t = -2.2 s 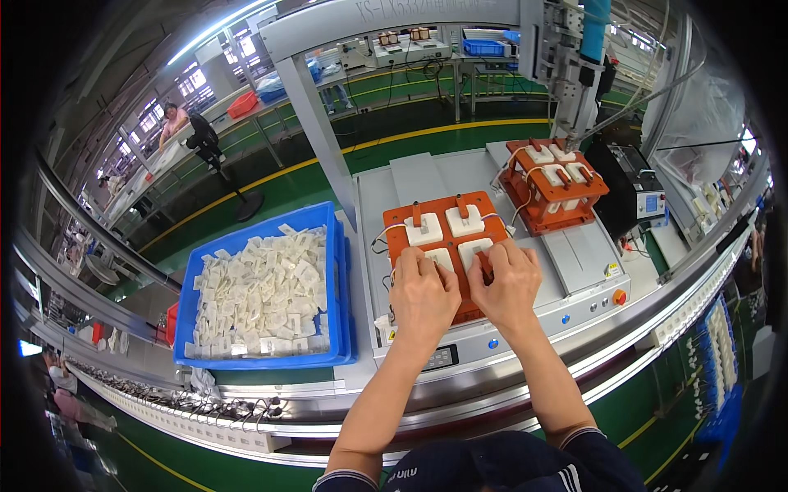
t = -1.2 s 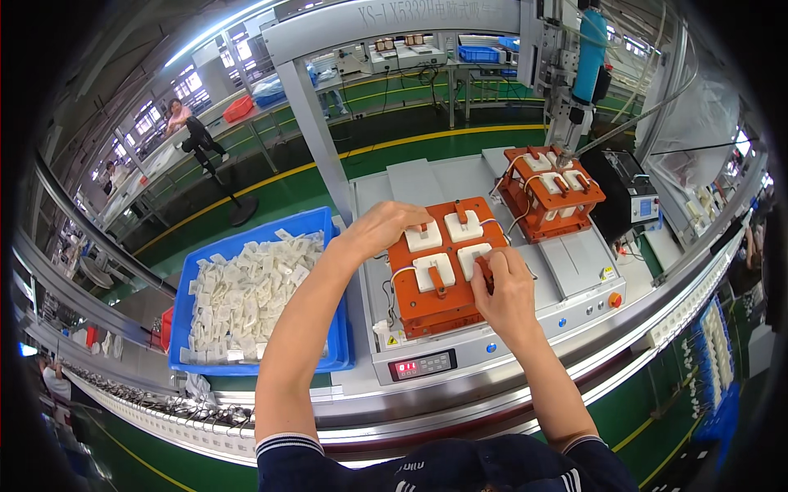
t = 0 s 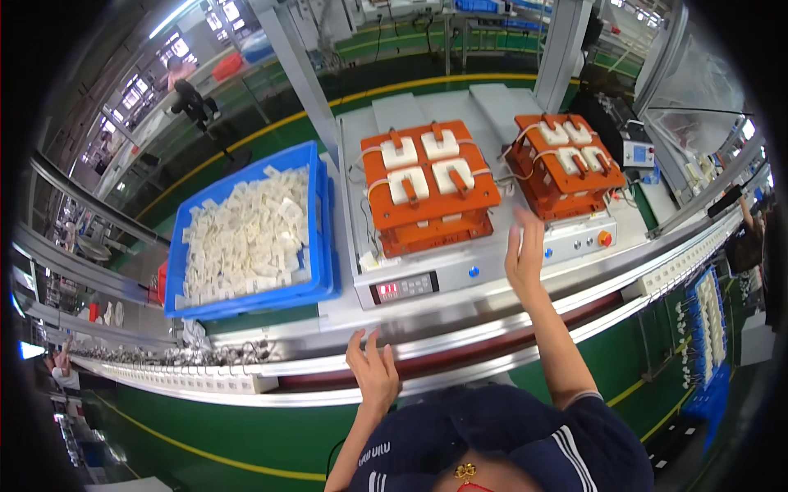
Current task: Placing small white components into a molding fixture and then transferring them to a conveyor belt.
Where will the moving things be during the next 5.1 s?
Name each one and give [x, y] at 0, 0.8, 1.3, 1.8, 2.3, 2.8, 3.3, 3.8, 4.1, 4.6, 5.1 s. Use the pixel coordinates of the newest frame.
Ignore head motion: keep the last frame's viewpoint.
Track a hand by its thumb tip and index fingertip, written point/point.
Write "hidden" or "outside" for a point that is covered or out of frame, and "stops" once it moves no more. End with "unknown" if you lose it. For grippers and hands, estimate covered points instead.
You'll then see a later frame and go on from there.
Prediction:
white plastic component with cable: [553, 133] [553, 133] [553, 133] [553, 133] [553, 133] [553, 133] [553, 133] [553, 133] [553, 133] [557, 118] [578, 124]
white plastic component with cable: [577, 132] [577, 132] [577, 132] [577, 132] [577, 132] [577, 132] [577, 132] [577, 132] [577, 132] [579, 115] [592, 125]
right hand: [506, 231]/[507, 215] [479, 295]/[477, 271] [527, 298]/[527, 278] [654, 217]/[653, 213] [635, 192]/[635, 185] [598, 172]/[597, 162] [602, 145]/[592, 135] [565, 132]/[561, 126] [556, 118]/[562, 115] [582, 103]/[584, 118] [603, 146]/[607, 147]

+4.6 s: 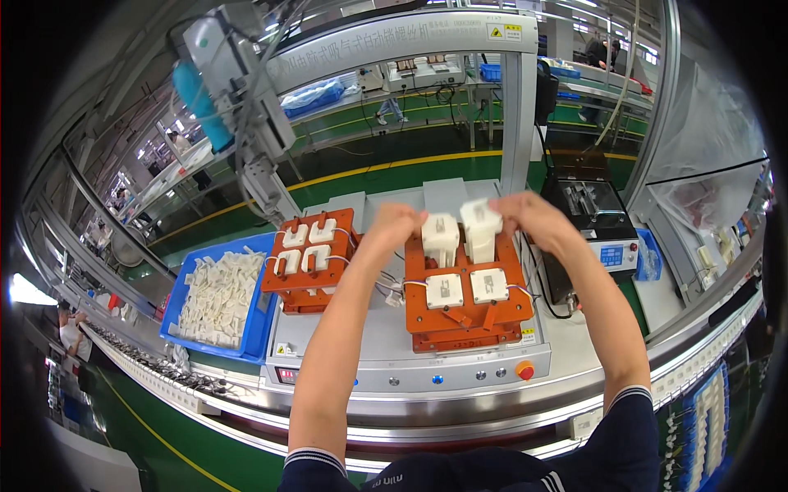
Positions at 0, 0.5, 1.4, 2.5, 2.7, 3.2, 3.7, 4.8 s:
white plastic component with cable: [440, 235] [450, 243] [440, 175] [422, 423] [423, 435] [424, 439] [433, 437] [439, 451]
white plastic component with cable: [480, 225] [490, 238] [598, 183] [544, 446] [528, 449] [538, 443] [549, 437] [549, 437]
white plastic component with cable: [443, 290] [443, 290] [464, 244] [461, 443] [464, 456] [463, 456] hidden [489, 446]
white plastic component with cable: [489, 285] [489, 285] [550, 240] [510, 452] [499, 457] stops
left hand: [430, 209]/[422, 228] [433, 269]/[432, 261] [442, 216]/[423, 234] [445, 460]/[445, 457] [446, 468]/[447, 467] [447, 473]/[450, 473] [432, 465]/[437, 464] outside/[412, 469]
right hand: [492, 205]/[500, 224] [509, 264]/[518, 263] [588, 211]/[580, 232] [515, 463]/[512, 465] [509, 465]/[499, 472] [540, 461]/[532, 472] [458, 478]/[467, 454] [445, 465]/[434, 449]

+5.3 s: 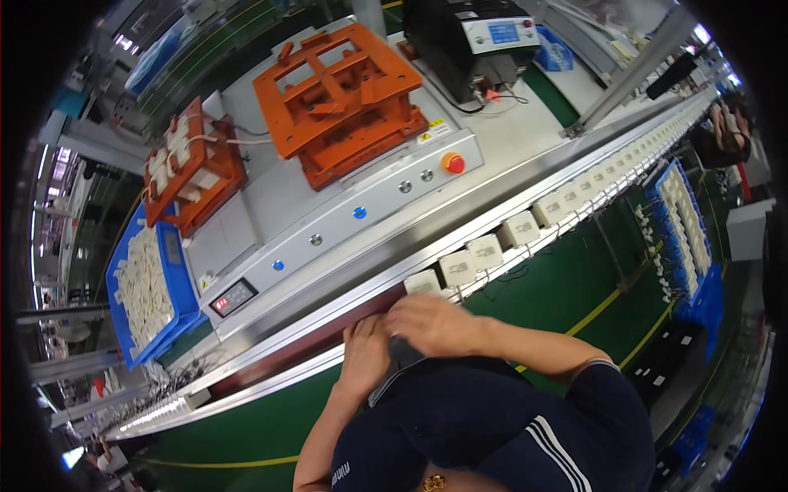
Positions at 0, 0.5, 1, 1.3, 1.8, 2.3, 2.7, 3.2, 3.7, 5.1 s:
long row of white components with cables: [158, 415] [158, 415] [158, 415] [158, 415] [158, 415] [158, 415] [158, 415] [158, 415] [136, 431] [189, 398]
left hand: [388, 334]/[384, 316] [380, 324]/[378, 320] [377, 320]/[372, 323] [382, 327]/[378, 324] [389, 329]/[386, 319] [224, 423]/[211, 418] [195, 448]/[188, 451] [143, 433]/[148, 443] [131, 428]/[135, 438] [135, 411]/[128, 412]
right hand: [407, 334]/[393, 321] [439, 309]/[451, 295] [521, 246]/[534, 242] [558, 209]/[562, 208] [550, 199]/[546, 188] [281, 374]/[286, 367] [195, 400]/[203, 395] [170, 414]/[170, 408] [155, 416]/[157, 412] [179, 435]/[176, 431]

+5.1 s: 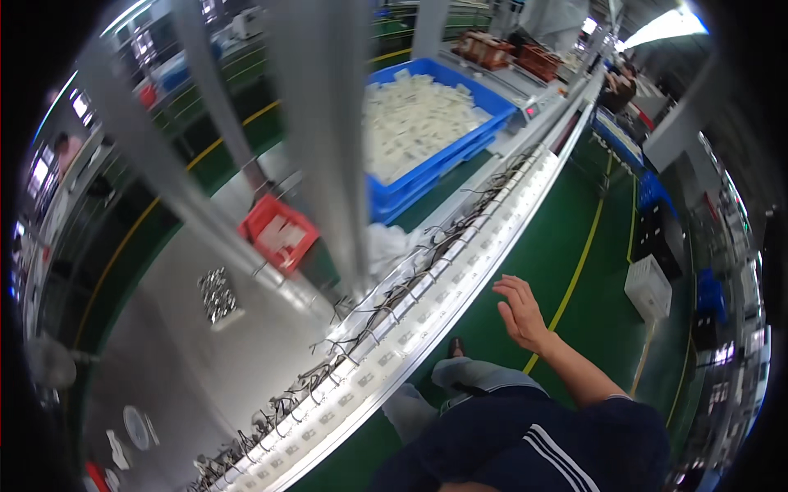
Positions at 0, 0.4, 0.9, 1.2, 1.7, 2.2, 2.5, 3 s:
long row of white components with cables: [412, 330] [470, 255] [520, 190] [529, 191] [540, 188] [538, 176] [597, 77] [597, 77]
left hand: outside [206, 487]/[183, 479] [349, 266]/[317, 263] [368, 222]/[341, 229] [364, 249]/[342, 269] [412, 313]/[420, 357] [561, 120]/[555, 109] [586, 107]/[585, 104]
right hand: [504, 304]/[502, 290] [602, 257]/[600, 249] [606, 221]/[603, 218] [600, 172]/[597, 171] [613, 76]/[608, 75] [634, 86]/[632, 85] [596, 94]/[592, 89] [581, 112]/[573, 106]

